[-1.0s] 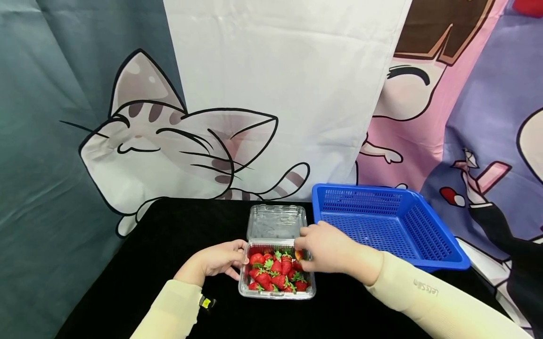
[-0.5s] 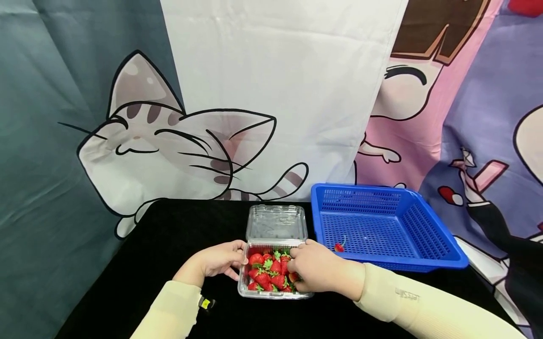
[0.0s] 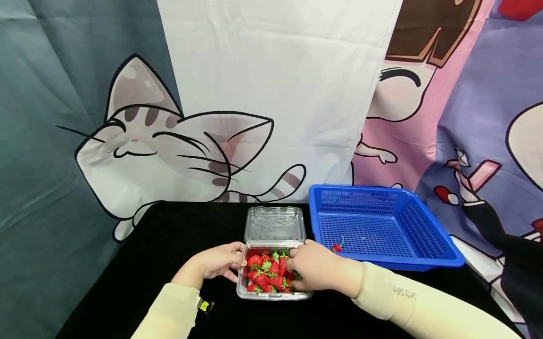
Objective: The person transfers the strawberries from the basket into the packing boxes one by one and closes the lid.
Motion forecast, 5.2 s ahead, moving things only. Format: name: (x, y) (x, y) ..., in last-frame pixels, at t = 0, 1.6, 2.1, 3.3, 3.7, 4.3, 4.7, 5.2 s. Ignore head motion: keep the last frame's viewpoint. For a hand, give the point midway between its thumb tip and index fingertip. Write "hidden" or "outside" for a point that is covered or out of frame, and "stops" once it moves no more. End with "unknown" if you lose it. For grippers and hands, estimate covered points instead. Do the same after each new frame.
red strawberry with green stem: (337, 249) hidden hidden (289, 272) stops
left hand: (245, 261) (244, 261) (244, 262) (245, 261) (245, 262) (246, 259) (247, 243) (247, 236)
right hand: (292, 281) (337, 251) (338, 251) (289, 277) (285, 274) (300, 273) (311, 277) (309, 274)

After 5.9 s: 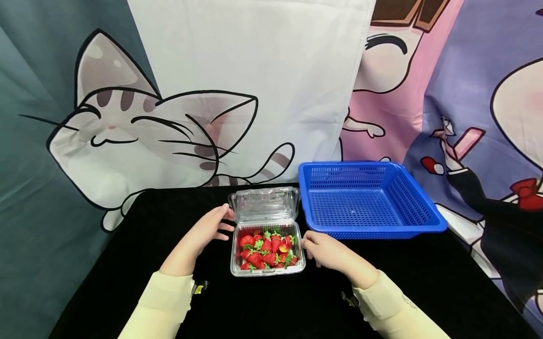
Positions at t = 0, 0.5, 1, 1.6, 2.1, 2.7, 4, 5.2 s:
left hand: (229, 211) (232, 226) (235, 230) (234, 242) (233, 246) (233, 264) (234, 263) (230, 232)
right hand: (303, 247) (304, 237) (296, 247) (298, 249) (298, 245) (298, 248) (299, 251) (303, 262)

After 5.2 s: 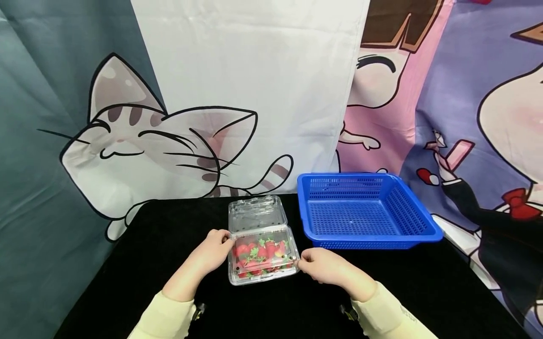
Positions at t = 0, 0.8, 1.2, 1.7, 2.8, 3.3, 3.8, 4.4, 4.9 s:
left hand: (230, 240) (236, 239) (234, 239) (231, 238) (238, 247) (238, 245) (239, 232) (234, 240) (233, 245)
right hand: (301, 270) (300, 271) (301, 271) (301, 271) (300, 266) (299, 261) (298, 256) (295, 259) (295, 263)

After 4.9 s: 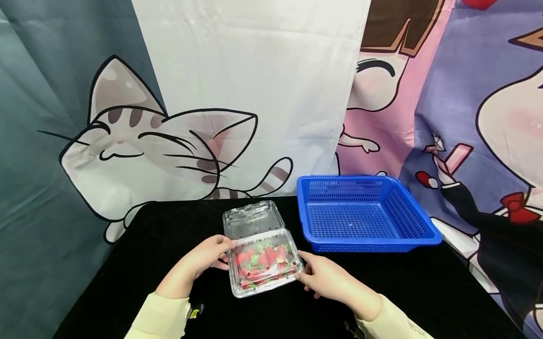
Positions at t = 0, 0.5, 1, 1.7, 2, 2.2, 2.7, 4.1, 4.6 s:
clear plastic clamshell box with strawberries: (265, 263) (266, 264) (266, 261) (267, 258) (265, 256) (265, 253) (265, 251) (240, 241) (207, 241)
left hand: (233, 247) (234, 246) (233, 249) (233, 245) (232, 242) (230, 240) (231, 239) (206, 229) (175, 227)
right hand: (295, 265) (297, 272) (303, 270) (304, 273) (303, 273) (303, 267) (301, 252) (279, 249) (244, 248)

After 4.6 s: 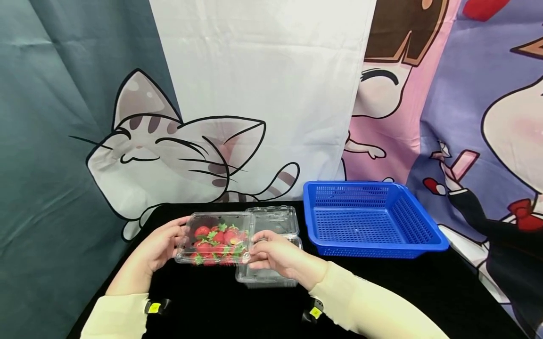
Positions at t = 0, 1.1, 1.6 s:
clear plastic clamshell box with strawberries: (216, 239) (194, 255) (194, 254)
left hand: (186, 225) (166, 244) (166, 241)
right hand: (250, 247) (215, 261) (216, 258)

